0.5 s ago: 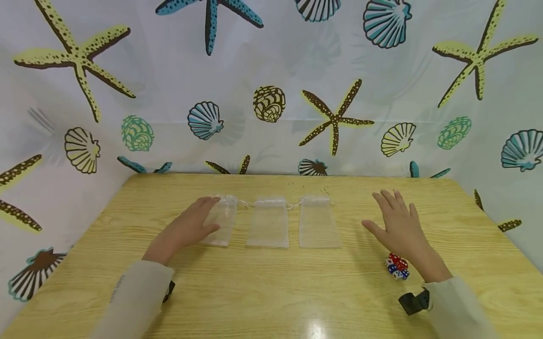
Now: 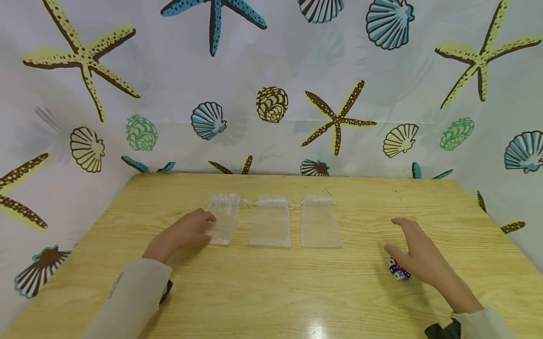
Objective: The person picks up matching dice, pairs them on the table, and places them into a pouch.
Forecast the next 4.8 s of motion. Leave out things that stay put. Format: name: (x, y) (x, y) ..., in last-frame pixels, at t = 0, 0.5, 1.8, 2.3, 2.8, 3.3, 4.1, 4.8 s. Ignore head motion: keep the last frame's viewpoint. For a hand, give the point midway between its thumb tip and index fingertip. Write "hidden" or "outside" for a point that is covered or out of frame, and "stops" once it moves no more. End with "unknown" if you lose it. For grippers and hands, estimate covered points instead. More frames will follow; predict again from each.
blue die: (406, 275) hidden (405, 281) (403, 274) (361, 263) (324, 260) (303, 270) (302, 271)
right hand: (361, 225) (370, 246) (375, 272) (373, 266) (337, 257) (305, 253) (286, 262) (288, 261)

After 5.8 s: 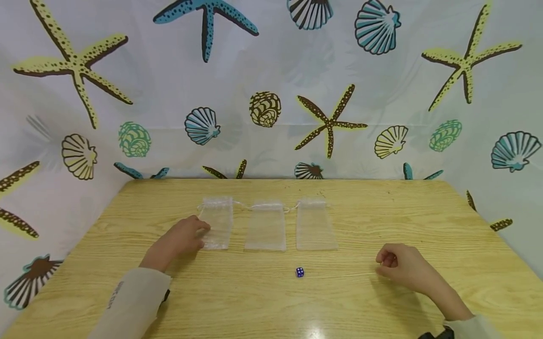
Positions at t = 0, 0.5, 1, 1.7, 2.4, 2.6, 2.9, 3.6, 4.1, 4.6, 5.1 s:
blue die: (388, 270) (388, 270) (388, 270) (386, 270) (369, 257) (356, 257) (337, 257) (312, 268) stops
right hand: (351, 258) (373, 261) (364, 261) (361, 264) (343, 251) (332, 251) (315, 250) (293, 261) (293, 262) (294, 258) (294, 250)

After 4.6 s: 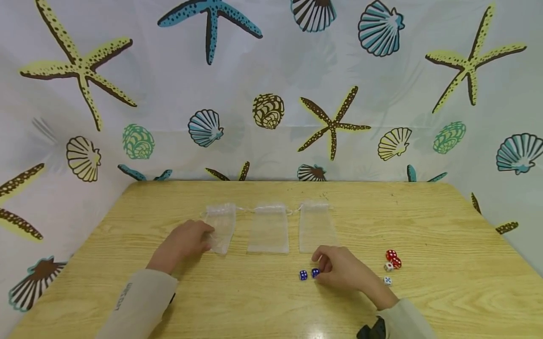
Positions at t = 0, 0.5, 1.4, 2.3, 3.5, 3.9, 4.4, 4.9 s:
sheer white drawstring pouch: (220, 228) (221, 233) (257, 207) (298, 214) (297, 241) (288, 247) (284, 245) (287, 243)
left hand: (205, 231) (203, 231) (233, 211) (270, 220) (257, 200) (264, 206) (264, 210) (271, 214)
right hand: (297, 260) (298, 252) (292, 225) (300, 200) (294, 204) (282, 213) (282, 216) (287, 212)

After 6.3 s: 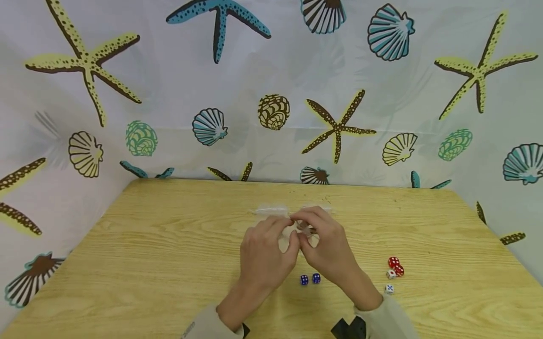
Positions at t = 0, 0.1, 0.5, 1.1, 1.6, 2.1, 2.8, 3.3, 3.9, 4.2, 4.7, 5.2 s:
sheer white drawstring pouch: (289, 238) (289, 238) (294, 232) (292, 229) (291, 229) (291, 229) (295, 230) (306, 237) (313, 244) stops
blue die: (316, 278) (316, 278) (316, 278) (316, 278) (316, 278) (316, 277) (327, 258) (336, 240) (325, 240) (321, 243) (315, 238) (311, 246)
left hand: (278, 222) (276, 221) (273, 220) (273, 218) (272, 219) (273, 218) (276, 221) (285, 227) (296, 233) stops
right hand: (279, 219) (279, 219) (284, 216) (296, 228) (298, 258) (300, 269) (306, 251) (315, 235) (305, 233) stops

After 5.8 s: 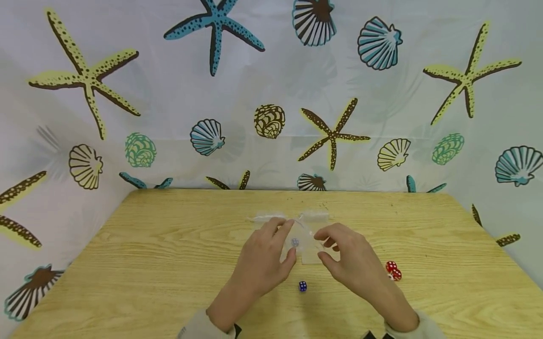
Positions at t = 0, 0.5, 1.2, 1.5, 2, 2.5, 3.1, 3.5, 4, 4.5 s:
sheer white drawstring pouch: (299, 238) (290, 232) (289, 233) (289, 233) (292, 236) (303, 242) (308, 248) stops
blue die: (303, 286) (303, 286) (301, 288) (305, 286) (320, 252) (324, 235) (311, 248) (303, 245) (305, 247) (305, 252)
blue die: (295, 242) (288, 236) (288, 238) (288, 239) (290, 242) (298, 249) (304, 254) stops
left hand: (278, 228) (271, 222) (271, 222) (271, 223) (273, 226) (282, 232) (290, 238) (290, 237) (286, 235) (284, 233)
right hand: (298, 239) (288, 260) (286, 277) (288, 274) (300, 245) (304, 228) (293, 240) (295, 242) (296, 232) (300, 236)

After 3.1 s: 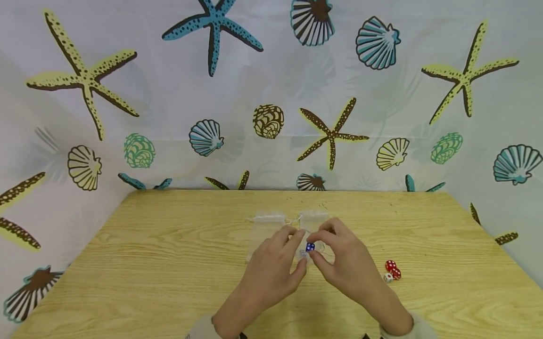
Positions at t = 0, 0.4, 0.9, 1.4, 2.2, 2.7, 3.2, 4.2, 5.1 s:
sheer white drawstring pouch: (307, 248) (307, 248) (305, 246) (306, 248) (306, 253) (306, 253) (307, 257) (307, 254) (280, 249)
blue die: (310, 248) (302, 245) (304, 247) (305, 252) (317, 267) (317, 261) (322, 271) (322, 266) (300, 268)
blue die: (303, 253) (303, 253) (301, 249) (300, 253) (313, 271) (313, 264) (317, 276) (317, 271) (294, 270)
left hand: (289, 238) (289, 237) (286, 235) (284, 233) (276, 228) (269, 227) (268, 228) (257, 228) (229, 218)
right hand: (292, 240) (294, 242) (295, 232) (299, 236) (309, 229) (317, 226) (321, 219) (330, 227) (324, 222)

